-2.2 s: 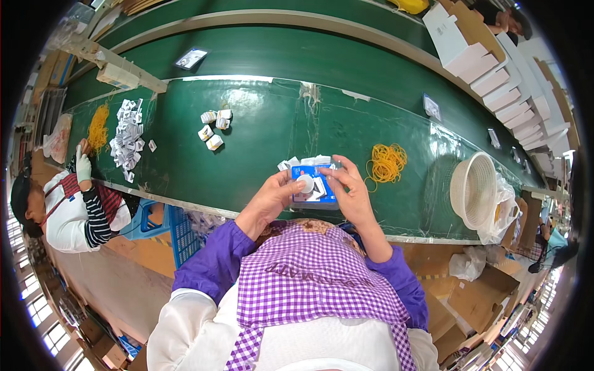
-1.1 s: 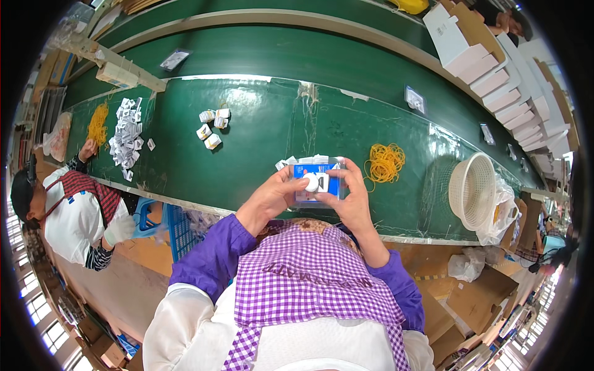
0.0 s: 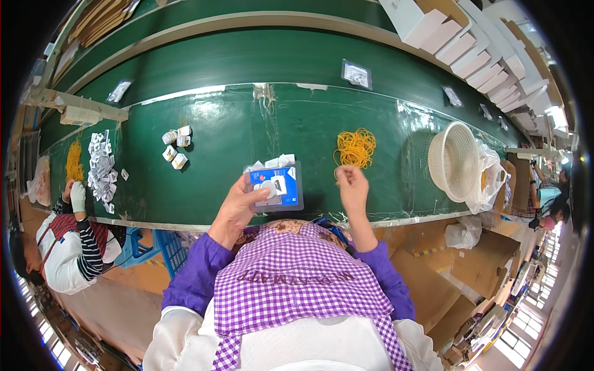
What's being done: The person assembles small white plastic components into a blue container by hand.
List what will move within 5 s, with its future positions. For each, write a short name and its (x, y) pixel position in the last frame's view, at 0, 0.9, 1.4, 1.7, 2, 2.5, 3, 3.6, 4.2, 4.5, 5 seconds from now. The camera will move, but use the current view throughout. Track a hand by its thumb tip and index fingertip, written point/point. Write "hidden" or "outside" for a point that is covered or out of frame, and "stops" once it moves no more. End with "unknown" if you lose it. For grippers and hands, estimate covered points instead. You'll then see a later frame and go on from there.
blue blister pack: (274, 188) (307, 179) (298, 172) (284, 145) (279, 134) (303, 202) (242, 197) hidden hidden hidden hidden
blue blister pack: (356, 74) (356, 74) (356, 74) (356, 74) (356, 74) (356, 74) (356, 74) (356, 74) (301, 73) (306, 144) (290, 182)
small white tag: (279, 185) (311, 176) (305, 168) (287, 141) (286, 131) hidden hidden hidden hidden hidden hidden
yellow rubber band: (340, 173) (335, 180) (332, 186) (297, 205) (275, 124) (315, 199) hidden hidden hidden hidden hidden
left hand: (269, 191)/(265, 172) (295, 180)/(301, 164) (300, 177)/(292, 159) (277, 146)/(274, 139) (263, 147)/(252, 119) (293, 227)/(311, 197) (235, 208)/(238, 181) (230, 164)/(231, 141) (274, 92)/(277, 89) (281, 151)/(282, 141) (270, 181)/(265, 170)
right hand: (334, 173)/(334, 169) (335, 177)/(322, 168) (315, 201)/(335, 146) (285, 242)/(282, 179) (371, 174)/(319, 147) (316, 181)/(299, 188) (323, 189)/(323, 188) (337, 171)/(338, 168) (329, 169)/(327, 166) (305, 158)/(304, 157) (291, 185)/(290, 185)

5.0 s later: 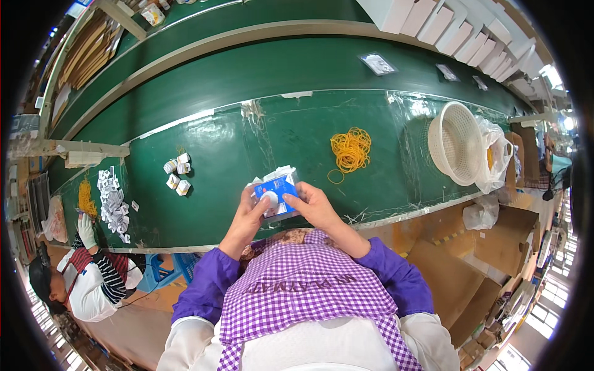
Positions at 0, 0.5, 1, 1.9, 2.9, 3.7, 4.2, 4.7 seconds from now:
blue blister pack: (276, 197) (214, 214) (210, 220) (209, 231) (219, 227) (245, 218) (258, 218) (258, 218)
small white tag: hidden (283, 171) (293, 171) (298, 185) (291, 192) (290, 207) (293, 205) (294, 199)
left hand: (267, 195)/(262, 185) (219, 204)/(222, 193) (230, 204)/(235, 192) (247, 201)/(254, 185) (262, 199)/(262, 180) (271, 197)/(273, 183) (280, 202)/(281, 187) (279, 201)/(284, 189)
right hand: (288, 196)/(287, 196) (291, 176)/(294, 171) (298, 173)/(301, 171) (305, 190)/(300, 178) (302, 189)/(304, 189) (302, 214)/(296, 188) (302, 204)/(300, 195) (305, 203)/(297, 187)

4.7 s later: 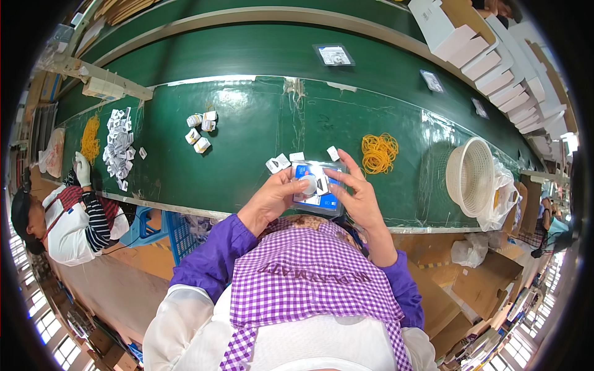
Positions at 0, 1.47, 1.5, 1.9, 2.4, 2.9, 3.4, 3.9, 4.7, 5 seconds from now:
blue blister pack: (317, 187) (302, 172) (300, 171) (302, 179) (306, 182) (308, 187) (315, 187) (329, 169) (300, 126) (332, 160)
small white tag: (322, 184) (308, 173) (305, 172) (307, 181) (311, 184) (313, 189) (320, 190) (332, 170) hidden hidden
yellow rubber band: hidden hidden hidden hidden (378, 167) (367, 166) (378, 171) (351, 202) (313, 161) (317, 169)
left hand: (308, 181)/(311, 172) (295, 170)/(291, 158) (292, 170)/(287, 158) (294, 177)/(288, 163) (296, 180)/(293, 161) (298, 184)/(295, 164) (306, 185)/(305, 165) (313, 164)/(315, 155) (290, 121)/(290, 120) (323, 176)/(323, 146)
right hand: (332, 190)/(328, 173) (347, 179)/(342, 169) (350, 178)/(346, 171) (374, 163)/(376, 162) (377, 164)/(378, 164) (373, 165)/(377, 168) (387, 167)/(387, 169) (362, 188)/(351, 167) (349, 215)/(342, 147) (385, 163)/(343, 144)

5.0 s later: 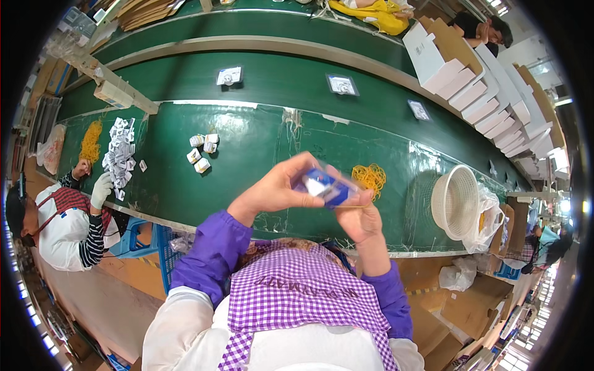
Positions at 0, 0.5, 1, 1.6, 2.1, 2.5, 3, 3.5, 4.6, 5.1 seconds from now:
blue blister pack: (326, 186) (314, 202) (254, 197) hidden hidden hidden hidden hidden hidden hidden
blue blister pack: (342, 85) (342, 85) (342, 85) (342, 85) (306, 61) (328, 118) (288, 201) (290, 205) (309, 205) (309, 211)
small white tag: hidden (319, 205) (258, 200) hidden hidden hidden hidden hidden hidden hidden
small white tag: (326, 181) (326, 181) (326, 181) (326, 181) (326, 181) (326, 181) (326, 181) (330, 181) (311, 208) (311, 213)
yellow rubber band: (312, 194) (315, 204) (255, 192) hidden hidden hidden hidden hidden hidden hidden
left hand: (318, 200)/(319, 174) (311, 204)/(313, 185) (247, 198)/(248, 182) (237, 188)/(235, 171) (298, 83)/(304, 77) (292, 144)/(295, 136) (270, 209)/(259, 200) (265, 202)/(266, 196) (293, 204)/(292, 194) (298, 208)/(298, 199)
right hand: (374, 190)/(336, 173) (328, 193)/(323, 191) (310, 200)/(307, 197) (306, 204)/(303, 203) (311, 208)/(307, 206) (332, 164)/(326, 163) (287, 210)/(290, 212) (332, 184)/(336, 181) (320, 210)/(323, 204) (320, 226)/(318, 202)

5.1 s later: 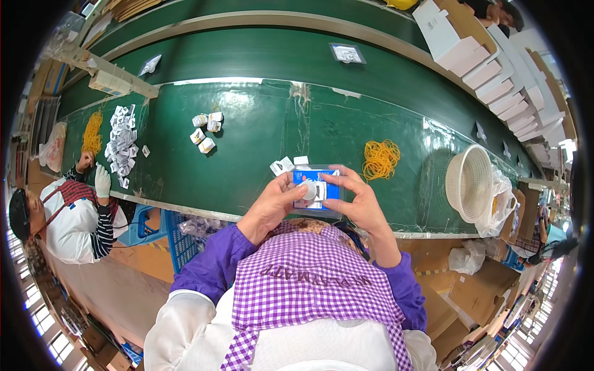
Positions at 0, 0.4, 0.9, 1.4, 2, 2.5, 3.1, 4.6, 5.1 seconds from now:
blue blister pack: (316, 190) (316, 189) (311, 188) (317, 193) (347, 198) (347, 203) (332, 164) (331, 170) (255, 183)
small white tag: (319, 191) (319, 190) (313, 188) (319, 193) (349, 197) (348, 201) (332, 162) (336, 169) (261, 181)
yellow rubber band: hidden hidden hidden (372, 173) hidden hidden (368, 195) (332, 168) (257, 179)
left hand: (305, 186)/(305, 176) (307, 186)/(304, 174) (301, 185)/(295, 169) (305, 190)/(301, 173) (330, 188)/(337, 179) (331, 197)/(333, 183) (315, 158)/(312, 147) (327, 168)/(323, 157) (248, 183)/(247, 165)
right hand: (329, 205)/(326, 179) (327, 207)/(324, 179) (375, 174)/(378, 171) (377, 171)/(380, 171) (359, 182)/(358, 180) (350, 184)/(352, 180) (365, 204)/(377, 158) (353, 159)/(349, 154) (305, 200)/(302, 196)

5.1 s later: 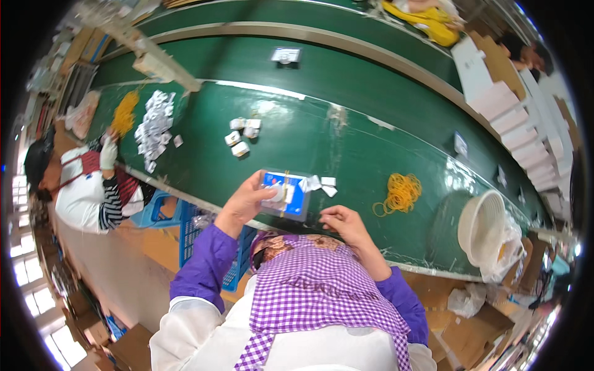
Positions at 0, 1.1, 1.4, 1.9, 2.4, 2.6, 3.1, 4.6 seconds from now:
banded bundle of white tags: (240, 149) (311, 186) (324, 196) (354, 206) (368, 203) (368, 196) (375, 198) (340, 171)
banded bundle of white tags: (251, 133) (251, 133) (251, 133) (251, 133) (251, 133) (251, 133) (251, 133) (272, 136)
left hand: (277, 192)/(278, 175) (306, 192)/(306, 177) (333, 202)/(327, 190) (345, 208)/(347, 200) (358, 206)/(358, 199) (363, 197)/(363, 182) (367, 201)/(368, 195) (273, 144)/(269, 130)
right hand: (325, 219)/(323, 214) (317, 192)/(315, 197) (332, 190)/(329, 201) (356, 195)/(349, 205) (372, 194)/(365, 201) (373, 194)/(366, 202) (387, 194)/(377, 200) (348, 186)/(351, 190)

